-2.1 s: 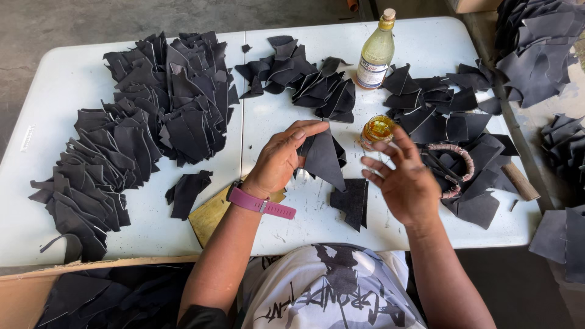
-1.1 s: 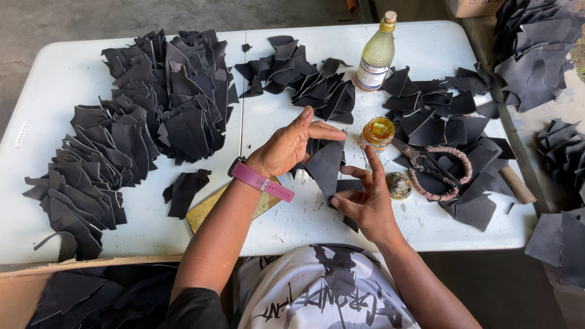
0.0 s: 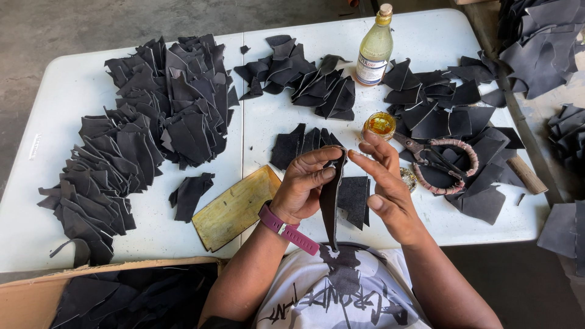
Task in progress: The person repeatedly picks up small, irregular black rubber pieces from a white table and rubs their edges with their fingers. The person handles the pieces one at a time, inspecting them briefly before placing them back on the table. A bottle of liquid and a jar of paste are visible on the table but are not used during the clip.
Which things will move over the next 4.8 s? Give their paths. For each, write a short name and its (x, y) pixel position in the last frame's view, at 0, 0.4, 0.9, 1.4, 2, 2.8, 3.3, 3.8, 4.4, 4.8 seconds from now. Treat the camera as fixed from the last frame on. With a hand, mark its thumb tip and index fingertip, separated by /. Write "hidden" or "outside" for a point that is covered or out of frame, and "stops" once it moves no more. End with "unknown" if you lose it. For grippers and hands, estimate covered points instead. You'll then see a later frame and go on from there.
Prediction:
black triangular rubber piece: (330, 196) (330, 199) (328, 187) (336, 177) (335, 179) (322, 171) (318, 167) (324, 166) (323, 156) (320, 153)
left hand: (331, 172)/(335, 152) (331, 171)/(337, 151) (326, 162)/(332, 141) (328, 174)/(331, 151) (327, 183)/(335, 153) (318, 179)/(322, 147) (314, 185)/(315, 148) (318, 183)/(322, 147) (322, 187)/(321, 132) (328, 188)/(313, 123)
right hand: (374, 201)/(350, 158) (362, 204)/(351, 165) (358, 232)/(362, 184) (358, 213)/(375, 162) (353, 212)/(350, 172) (376, 171)/(386, 151) (382, 143)/(383, 127) (348, 208)/(331, 181) (342, 211)/(335, 179) (347, 218)/(345, 197)

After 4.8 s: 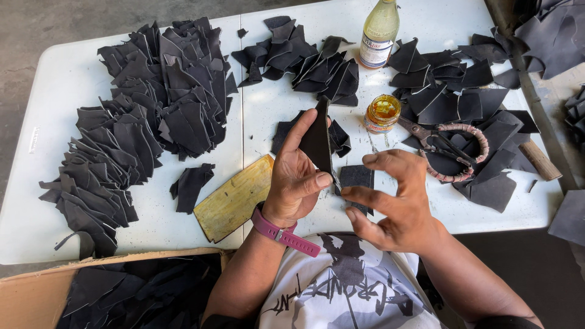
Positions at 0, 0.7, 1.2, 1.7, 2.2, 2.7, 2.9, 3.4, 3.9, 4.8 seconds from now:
black triangular rubber piece: (318, 143) (327, 147) (333, 166) (278, 126) (287, 140) (286, 139) stops
black triangular rubber piece: (345, 83) (345, 83) (345, 83) (345, 83) (345, 83) (345, 83) (345, 83) (306, 62) (298, 94) (339, 162)
left hand: (328, 179)/(313, 111) (328, 187)/(322, 116) (323, 178)/(331, 138) (263, 131)/(267, 127) (267, 142)/(283, 142) (328, 109)/(318, 93) (320, 86)/(320, 86) (288, 69)/(279, 42) (285, 79)/(271, 43) (333, 171)/(339, 132)
right hand: (348, 210)/(346, 189) (352, 224)/(344, 190) (340, 219)/(330, 187) (421, 175)/(432, 133) (400, 149)/(410, 115) (376, 142)/(385, 118) (374, 145)/(386, 121) (399, 143)/(401, 114) (408, 128)/(434, 81) (410, 178)/(379, 136)

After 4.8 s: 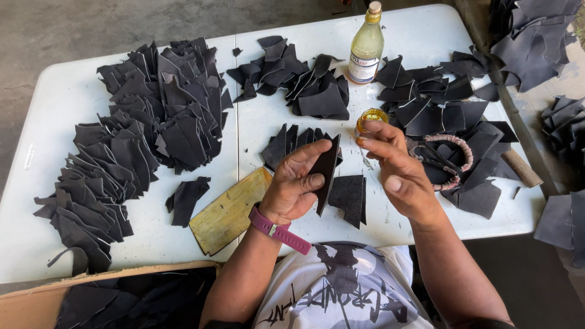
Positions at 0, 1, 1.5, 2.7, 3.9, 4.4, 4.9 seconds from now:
black triangular rubber piece: (325, 172) (325, 179) (323, 174) (319, 173) (350, 195) stops
black four-sided rubber piece: (324, 103) (324, 103) (324, 103) (324, 103) (324, 103) (323, 91) (309, 120)
left hand: (322, 181)/(327, 144) (318, 187)/(330, 149) (318, 181)/(327, 146) (319, 195)/(327, 139) (326, 147)/(330, 134) (311, 104)/(303, 98) (302, 116)/(306, 108)
right hand: (393, 186)/(363, 147) (359, 182)/(358, 136) (349, 231)/(334, 191) (343, 192)/(336, 158) (381, 142)/(379, 120) (381, 142)/(378, 127) (373, 153)/(375, 139)

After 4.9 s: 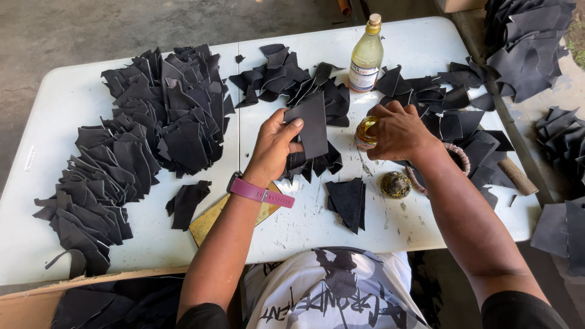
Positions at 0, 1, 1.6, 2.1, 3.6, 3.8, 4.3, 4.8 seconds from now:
black four-sided rubber piece: (309, 124) (331, 171) (328, 169) (326, 162) (277, 146) (277, 151) (268, 140) (273, 157)
left hand: (301, 120)/(305, 113) (322, 185)/(330, 151) (320, 179)/(327, 143) (319, 178)/(326, 135) (274, 148)/(252, 110) (275, 151)/(258, 114) (257, 147)/(261, 140) (253, 165)/(273, 155)
right hand: (371, 158)/(373, 144) (370, 191)/(357, 140) (358, 212)/(344, 174) (347, 215)/(331, 189) (387, 167)/(397, 123) (384, 171)/(396, 127) (380, 171)/(387, 129) (384, 157)/(386, 127)

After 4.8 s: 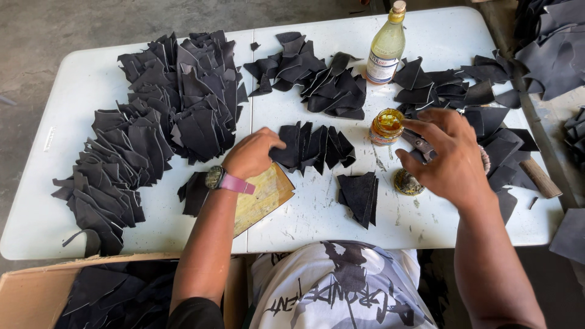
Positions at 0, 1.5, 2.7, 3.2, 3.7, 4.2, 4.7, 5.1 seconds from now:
black curved-edge rubber piece: hidden (331, 134) (343, 161) (333, 160) (355, 172) (354, 161) (344, 143) (339, 106)
scissors with cloth-wrapped handles: (423, 148) (423, 148) (423, 148) (423, 148) (423, 148) (423, 148) (440, 158) (479, 160)
left hand: (264, 154)/(284, 146) (314, 135)/(303, 101) (336, 170)/(327, 133) (327, 169)/(313, 151) (347, 187)/(351, 183) (346, 172)/(347, 146) (346, 156)/(344, 141) (345, 127)/(344, 98)
right hand: (401, 153)/(406, 122) (413, 132)/(436, 91) (359, 157)/(387, 105) (372, 159)/(399, 105) (372, 147)/(399, 87) (412, 146)/(447, 90) (456, 188)/(459, 124) (433, 193)/(476, 120)

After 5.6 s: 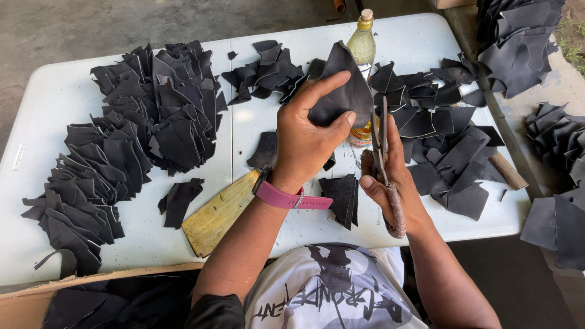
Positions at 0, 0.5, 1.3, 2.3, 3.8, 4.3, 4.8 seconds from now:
black curved-edge rubber piece: (343, 90) (353, 95) (361, 114) (368, 135) (321, 167) (323, 168) (321, 181)
scissors with cloth-wrapped handles: (381, 169) (380, 170) (386, 168) (389, 170) (451, 166) stops
left hand: (351, 115)/(349, 74) (360, 120)/(360, 81) (364, 125)/(366, 88) (370, 153)/(373, 92) (330, 169)/(332, 142) (331, 166)/(333, 141) (327, 162)/(328, 147)
right hand: (354, 181)/(393, 119) (359, 175)/(394, 125) (370, 176)/(396, 129) (373, 175)/(403, 122) (373, 192)/(366, 159) (357, 181)/(349, 150) (359, 200)/(344, 174)

